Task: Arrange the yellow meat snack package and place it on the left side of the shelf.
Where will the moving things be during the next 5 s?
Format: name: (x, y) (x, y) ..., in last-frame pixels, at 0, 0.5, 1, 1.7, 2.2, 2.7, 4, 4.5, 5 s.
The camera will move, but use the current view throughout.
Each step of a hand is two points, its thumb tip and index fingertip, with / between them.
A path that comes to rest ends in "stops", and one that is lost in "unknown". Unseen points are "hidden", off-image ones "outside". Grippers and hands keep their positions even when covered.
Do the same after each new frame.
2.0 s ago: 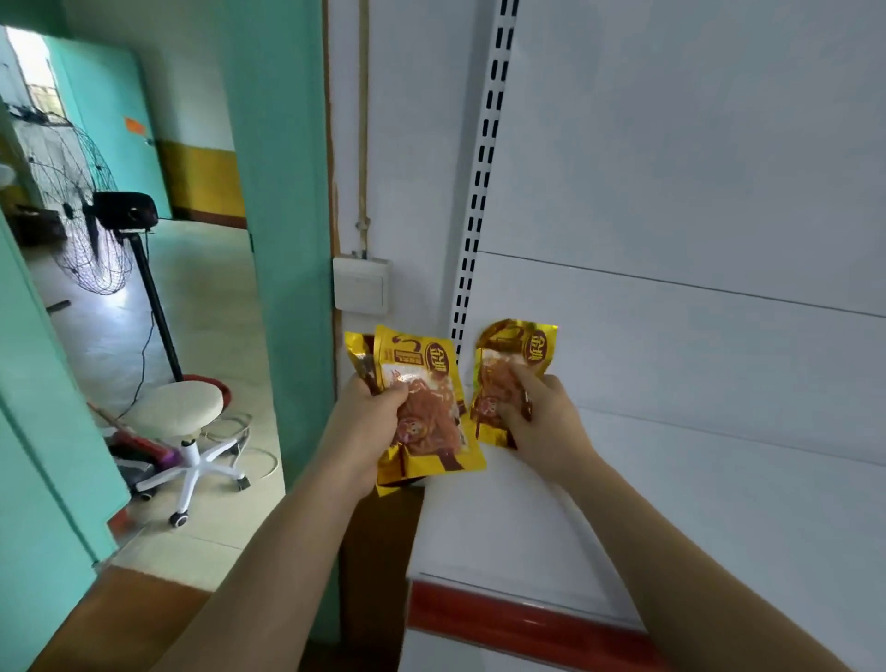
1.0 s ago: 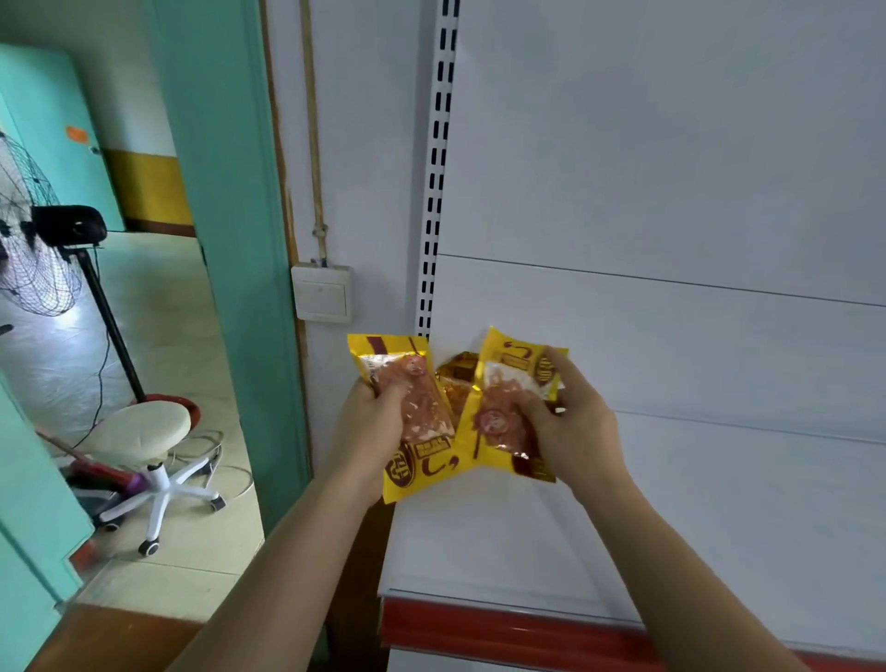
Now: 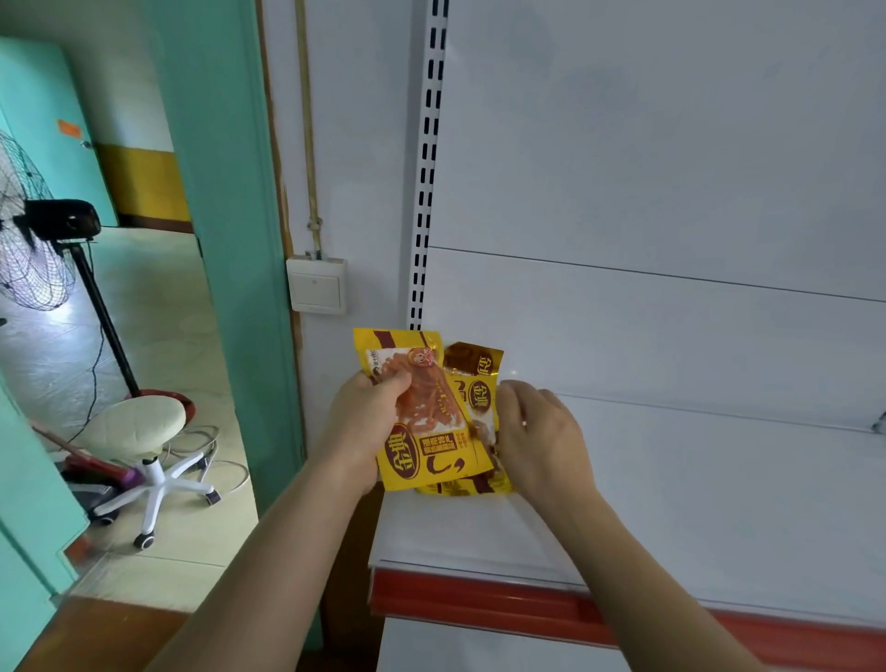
yellow meat snack package: (479, 423) (453, 396) stops
yellow meat snack package: (419, 410) (513, 449) (478, 422) (459, 482) (498, 463) (473, 496) stops
left hand: (411, 369)/(420, 373) (503, 380)/(477, 323) (462, 392)/(445, 419) (463, 460)/(444, 438) (517, 463)/(473, 419) outside/(844, 441) outside outside outside
right hand: (497, 392)/(491, 396) (542, 398)/(515, 397) (494, 421)/(519, 374) (475, 493)/(473, 454) (570, 507)/(572, 442) outside outside outside outside

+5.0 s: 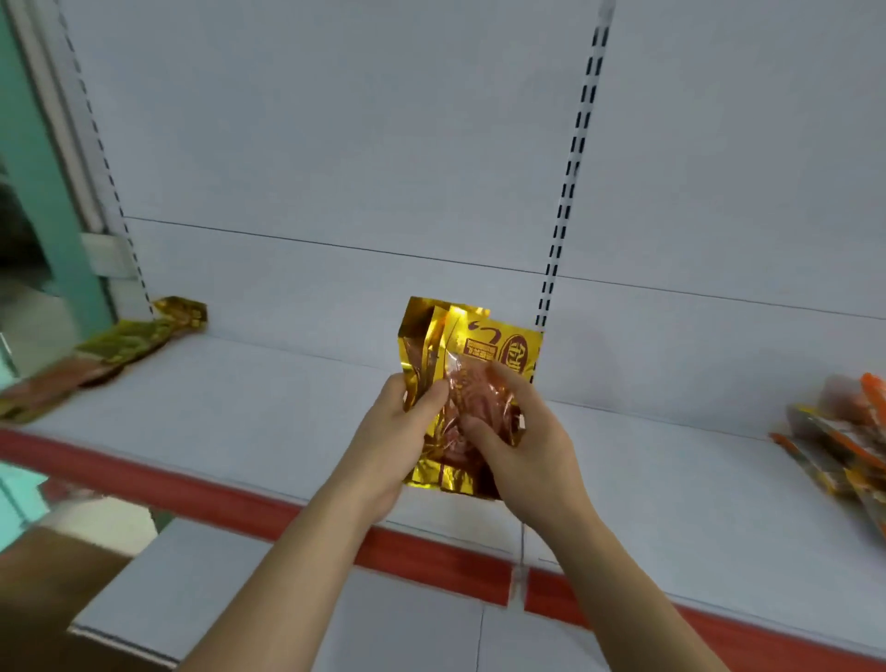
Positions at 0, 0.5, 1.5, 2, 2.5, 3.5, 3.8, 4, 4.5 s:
yellow meat snack package: (485, 402) (191, 373) (224, 338) (229, 321) stops
yellow meat snack package: (435, 363) (161, 369) (143, 334) (198, 325) (196, 364) (204, 335) stops
yellow meat snack package: (415, 353) (80, 331) (62, 278) (76, 289) (84, 312) (113, 377) (113, 382) (120, 387) (120, 387)
left hand: (443, 378)/(448, 375) (130, 358)/(153, 360) (101, 302)/(115, 306) (92, 281)/(115, 294) (95, 307)/(106, 317) (115, 371)/(135, 351) (117, 373)/(129, 350) (115, 359)/(130, 341) (275, 434)/(287, 367)
right hand: (470, 417)/(488, 361) (193, 385)/(187, 335) (195, 328)/(239, 327) (171, 316)/(186, 292) (160, 358)/(198, 345) (102, 384)/(151, 364) (97, 391)/(151, 365) (86, 377)/(171, 359) (270, 459)/(356, 422)

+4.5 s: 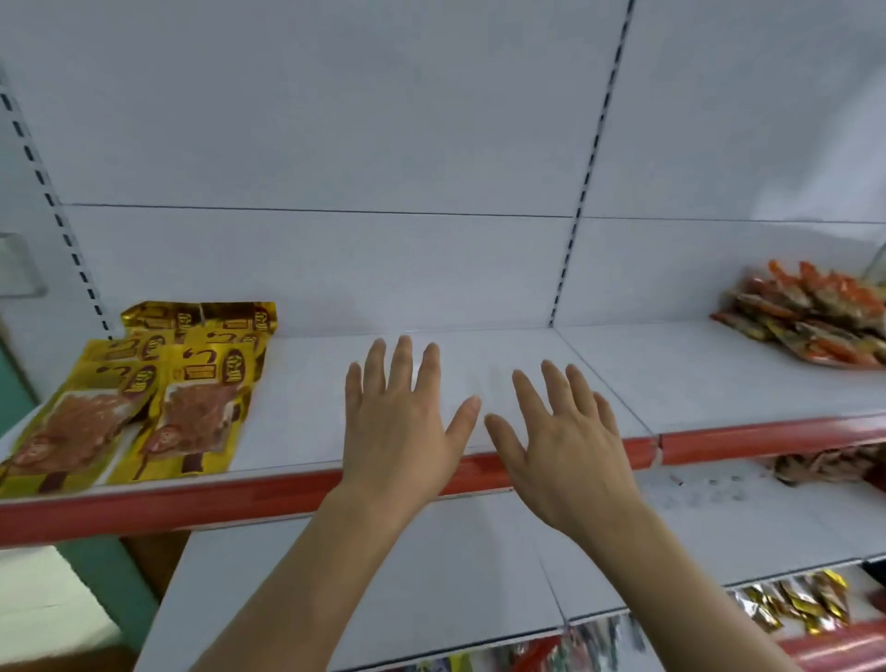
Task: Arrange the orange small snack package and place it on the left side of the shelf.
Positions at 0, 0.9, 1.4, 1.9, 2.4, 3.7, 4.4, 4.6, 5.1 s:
small orange snack packet: hidden hidden hidden hidden (791, 361) (791, 361) (791, 361) (791, 361) (766, 357)
small orange snack packet: hidden hidden hidden hidden hidden (880, 275) (804, 291) (799, 295) hidden
small orange snack packet: hidden hidden hidden hidden hidden hidden (819, 304) (861, 279) (789, 298)
small orange snack packet: hidden hidden hidden outside (838, 293) (821, 289) (776, 289) (769, 291) (759, 294)
left hand: (475, 390)/(430, 333) outside/(842, 298) outside/(857, 313) outside (835, 286)/(829, 293) (840, 279)/(822, 273) (805, 285)/(777, 274) (803, 287)/(770, 273) (800, 281)/(751, 280)
right hand: (495, 409)/(518, 365) outside outside outside (883, 306)/(885, 321) outside (827, 321)/(822, 292) (876, 279)/(852, 267) (847, 300)/(826, 273)

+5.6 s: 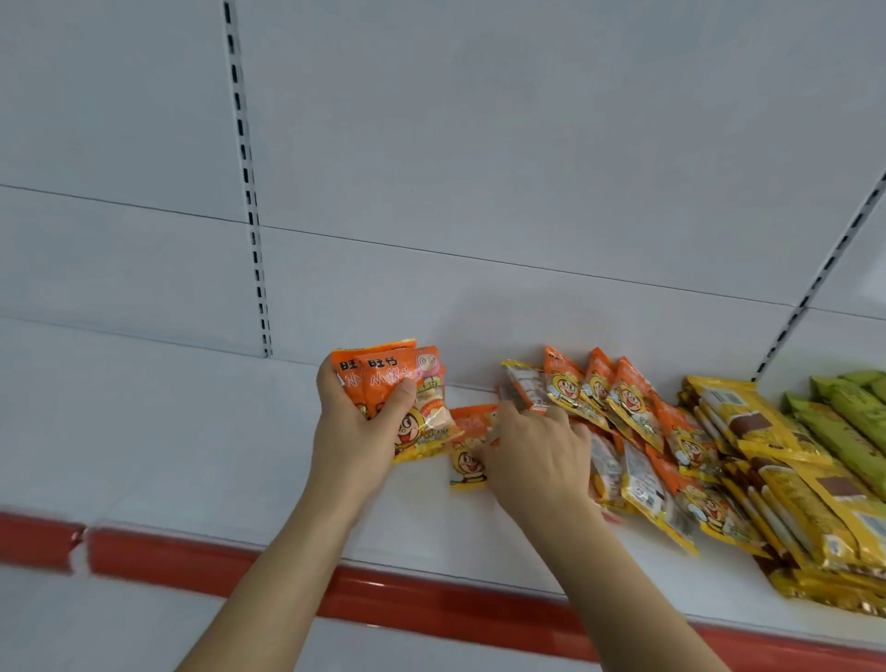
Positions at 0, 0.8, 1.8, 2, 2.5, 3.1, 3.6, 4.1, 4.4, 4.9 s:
small orange snack packet: (473, 446) (158, 413) outside outside outside outside outside outside stops
small orange snack packet: (410, 402) hidden hidden hidden hidden hidden hidden outside outside outside
left hand: (406, 376)/(355, 347) (76, 380)/(65, 370) outside outside outside outside outside outside outside outside
right hand: (486, 434)/(504, 416) (127, 419)/(143, 370) outside outside outside outside outside outside outside outside

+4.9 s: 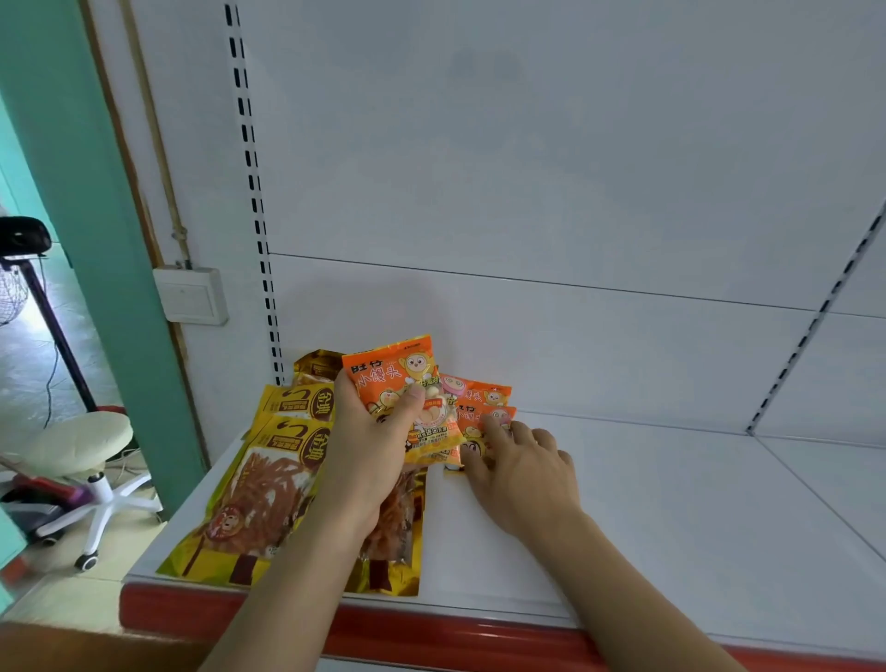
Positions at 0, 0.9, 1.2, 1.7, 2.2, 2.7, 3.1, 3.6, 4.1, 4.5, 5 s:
small orange snack packet: (404, 396) (503, 388) (527, 412) (475, 465) (490, 436) (490, 436) (490, 436) (490, 436) (490, 436) (490, 436) hidden
small orange snack packet: (442, 402) (438, 424) (410, 413) (418, 424) (484, 434) (472, 497) (485, 463) (485, 463) (485, 463) (485, 463) hidden
small orange snack packet: hidden (397, 398) (360, 393) (386, 408) (414, 424) (418, 444) (462, 468) (476, 521) (509, 548) (509, 548) hidden
left hand: (415, 379)/(379, 356) (429, 389)/(382, 353) (400, 390)/(348, 349) (409, 398)/(354, 354) (418, 400)/(379, 354) (401, 415)/(365, 366) (449, 457)/(426, 396) (455, 524)/(448, 492) (496, 527)/(472, 474) (839, 609)/(737, 526) outside
right hand: (465, 442)/(487, 412) (504, 392)/(509, 400) (534, 413)/(546, 362) (471, 476)/(489, 430) (500, 436)/(508, 390) (459, 500)/(484, 443) (479, 469)/(484, 418) (487, 546)/(497, 506) (547, 567)/(551, 481) outside/(867, 577) outside

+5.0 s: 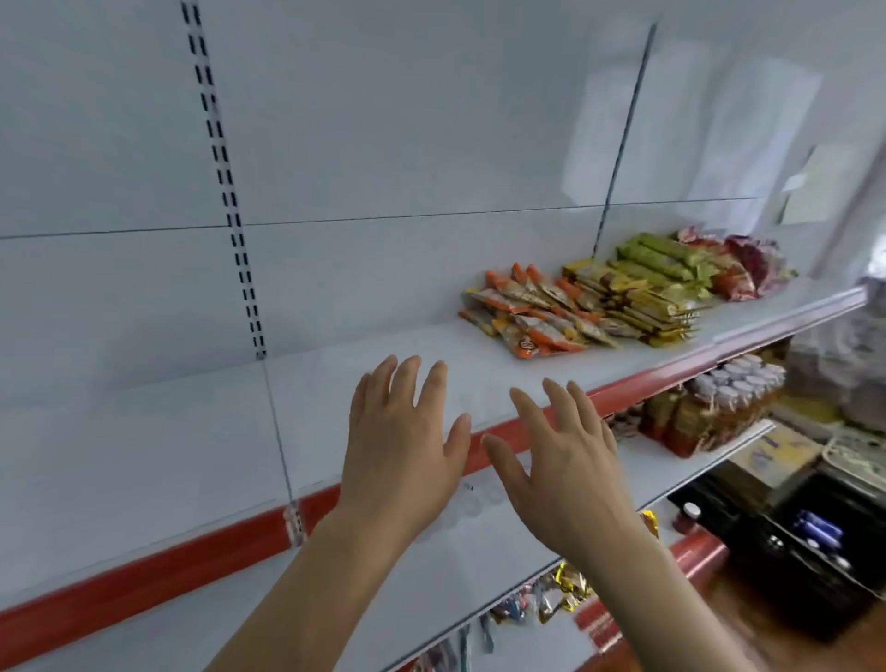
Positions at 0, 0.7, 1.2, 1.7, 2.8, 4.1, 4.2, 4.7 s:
small orange snack packet: hidden hidden (593, 289) (540, 310) (496, 303) (470, 316) (472, 314) (494, 313)
small orange snack packet: hidden hidden hidden (591, 300) (527, 314) (486, 322) (487, 320) (507, 317)
small orange snack packet: hidden hidden hidden (577, 322) (579, 311) (520, 324) (522, 323) (521, 310)
small orange snack packet: hidden hidden hidden hidden (566, 335) (553, 317) (567, 291) (545, 315)
left hand: (466, 407)/(438, 353) (593, 332)/(562, 318) (606, 282)/(596, 299) (534, 303)/(531, 297) (524, 305)/(493, 284) (509, 312)/(448, 292) (510, 312)/(453, 289) (549, 304)/(471, 287)
right hand: (489, 431)/(512, 381) (624, 334)/(620, 305) (614, 311)/(605, 305) (610, 313)/(601, 297) (596, 314)/(578, 296) (569, 327)/(556, 315) (588, 305)/(574, 286) (582, 343)/(563, 304)

